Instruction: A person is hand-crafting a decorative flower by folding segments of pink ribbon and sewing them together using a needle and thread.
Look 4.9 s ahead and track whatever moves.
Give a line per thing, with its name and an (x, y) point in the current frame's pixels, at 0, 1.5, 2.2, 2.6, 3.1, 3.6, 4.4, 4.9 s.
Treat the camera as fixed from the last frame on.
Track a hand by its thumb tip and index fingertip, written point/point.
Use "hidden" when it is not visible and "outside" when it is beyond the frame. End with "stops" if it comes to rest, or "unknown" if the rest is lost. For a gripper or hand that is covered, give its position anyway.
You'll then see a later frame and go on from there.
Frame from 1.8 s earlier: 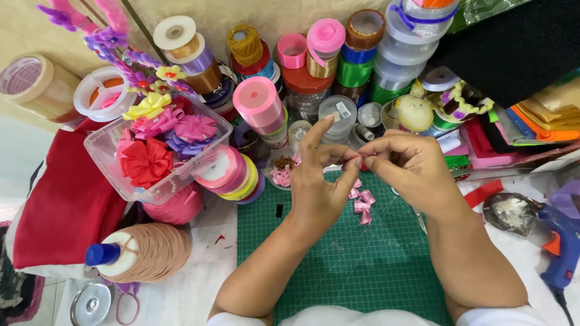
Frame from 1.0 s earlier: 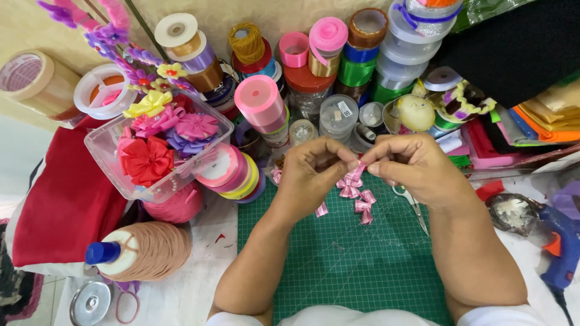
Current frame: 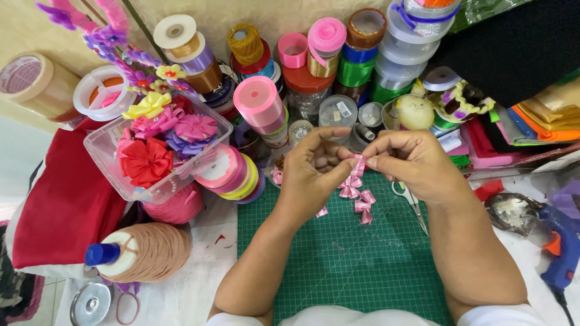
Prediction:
left hand: (354, 162)/(348, 130) (352, 157)/(329, 114) (354, 162)/(334, 118) (355, 163)/(333, 117) (354, 159)/(327, 113) stops
right hand: (367, 166)/(364, 159) (367, 164)/(363, 157) (367, 165)/(364, 159) (365, 168)/(364, 161) (364, 161)/(364, 153) stops

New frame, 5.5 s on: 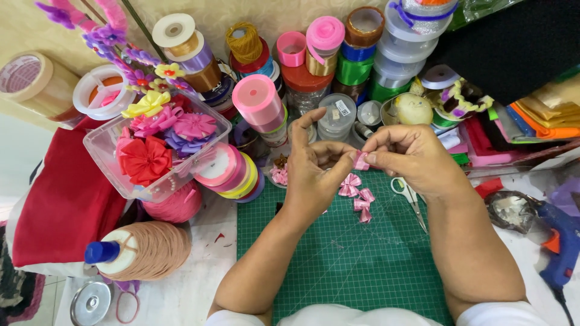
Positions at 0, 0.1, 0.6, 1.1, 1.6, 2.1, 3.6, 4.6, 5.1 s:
sewing needle with thread: hidden hidden hidden hidden hidden hidden hidden (380, 145) (517, 146)
left hand: (352, 154)/(324, 109) (353, 154)/(324, 110) (353, 155)/(325, 110) (353, 155)/(321, 109) (353, 150)/(315, 110) (355, 151)/(314, 114) (364, 159)/(321, 115) (365, 164)/(344, 117) (352, 159)/(338, 115)
right hand: (364, 161)/(364, 151) (364, 161)/(365, 150) (363, 159)/(364, 152) (364, 158)/(364, 148) (361, 152)/(357, 139) (361, 151)/(357, 140) (362, 154)/(361, 146) (403, 121)/(401, 122) outside/(572, 143)

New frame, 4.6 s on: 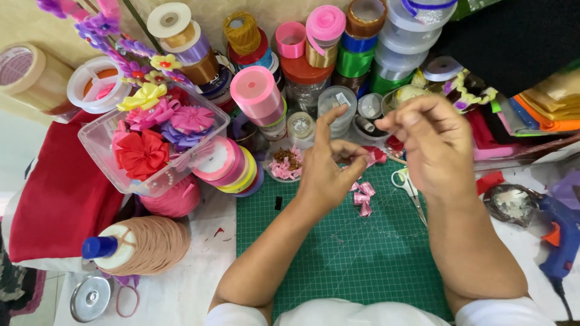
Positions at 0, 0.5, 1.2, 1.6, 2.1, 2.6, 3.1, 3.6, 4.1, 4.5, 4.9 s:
pink ribbon segment: (370, 158) (359, 150) (392, 185) hidden hidden hidden hidden hidden hidden hidden hidden
pink ribbon segment: (321, 204) (321, 204) (321, 204) hidden hidden hidden (361, 165) (355, 148) (365, 149) stops
string of pink ribbon petals: (363, 198) (369, 196) (375, 193) (416, 205) (393, 214) (408, 192) (403, 225) (405, 230) stops
sewing needle with thread: (381, 138) (521, 138) hidden hidden hidden hidden hidden hidden hidden hidden hidden
left hand: (365, 158)/(344, 109) (352, 152)/(338, 107) (327, 190)/(326, 165) (325, 207)/(325, 177) (322, 210)/(326, 178) (320, 201)/(327, 186) (363, 157)/(351, 125) (358, 149)/(331, 112) (354, 148)/(333, 114) (355, 147)/(333, 114) (357, 146)/(328, 110)
right hand: (404, 112)/(403, 113) outside/(578, 134) (553, 128)/(547, 126) (470, 131)/(466, 131) (473, 130)/(466, 132) (512, 134)/(507, 133) (440, 127)/(442, 127) (355, 163)/(356, 165) (360, 153)/(365, 158) (359, 148)/(367, 155) (359, 146)/(367, 151)

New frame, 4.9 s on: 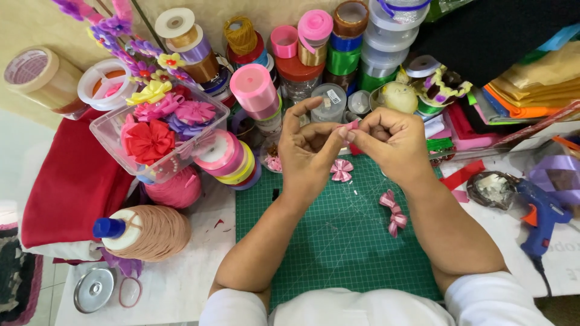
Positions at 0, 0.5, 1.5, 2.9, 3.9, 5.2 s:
pink ribbon segment: (351, 130) (352, 133) (350, 136) (345, 139) (349, 143) (348, 149)
sewing needle with thread: hidden hidden (361, 129) (355, 135) (356, 137) (356, 143)
left hand: (346, 129)/(320, 98) (347, 129)/(319, 97) (348, 128)/(315, 95) (344, 133)/(306, 91) (349, 140)/(314, 95) (350, 142)/(321, 92)
right hand: (349, 132)/(356, 135) (352, 128)/(353, 127) (370, 123)/(355, 127) (357, 143)/(349, 130) (359, 146)/(352, 137) (359, 149)/(356, 145)

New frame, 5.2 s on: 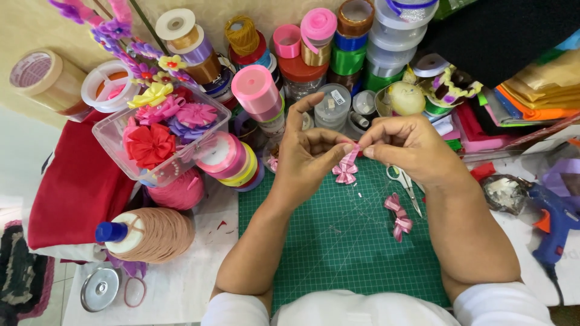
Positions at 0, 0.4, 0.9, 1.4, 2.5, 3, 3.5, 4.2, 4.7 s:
right hand: (363, 154)/(359, 149) (363, 149)/(358, 141) (361, 150)/(355, 141) (362, 152)/(358, 145) (363, 148)/(359, 137) stops

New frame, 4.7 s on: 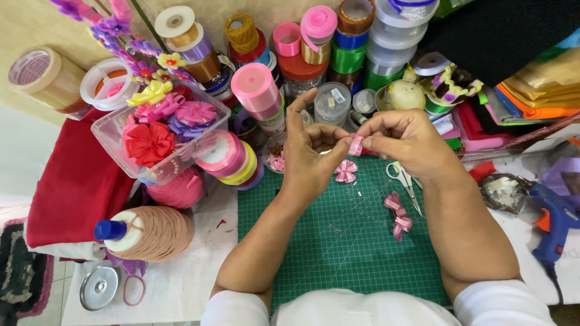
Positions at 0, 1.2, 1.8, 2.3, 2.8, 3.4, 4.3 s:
left hand: (350, 141)/(315, 92) (349, 138)/(315, 93) (349, 141)/(317, 93) (350, 144)/(321, 95) (352, 145)/(328, 97) (358, 146)/(334, 99) (357, 133)/(354, 127)
right hand: (359, 146)/(358, 138) (363, 143)/(357, 134) (362, 146)/(359, 138) (366, 147)/(361, 140) (365, 150)/(363, 143) (364, 152)/(364, 141) (358, 133)/(368, 126)

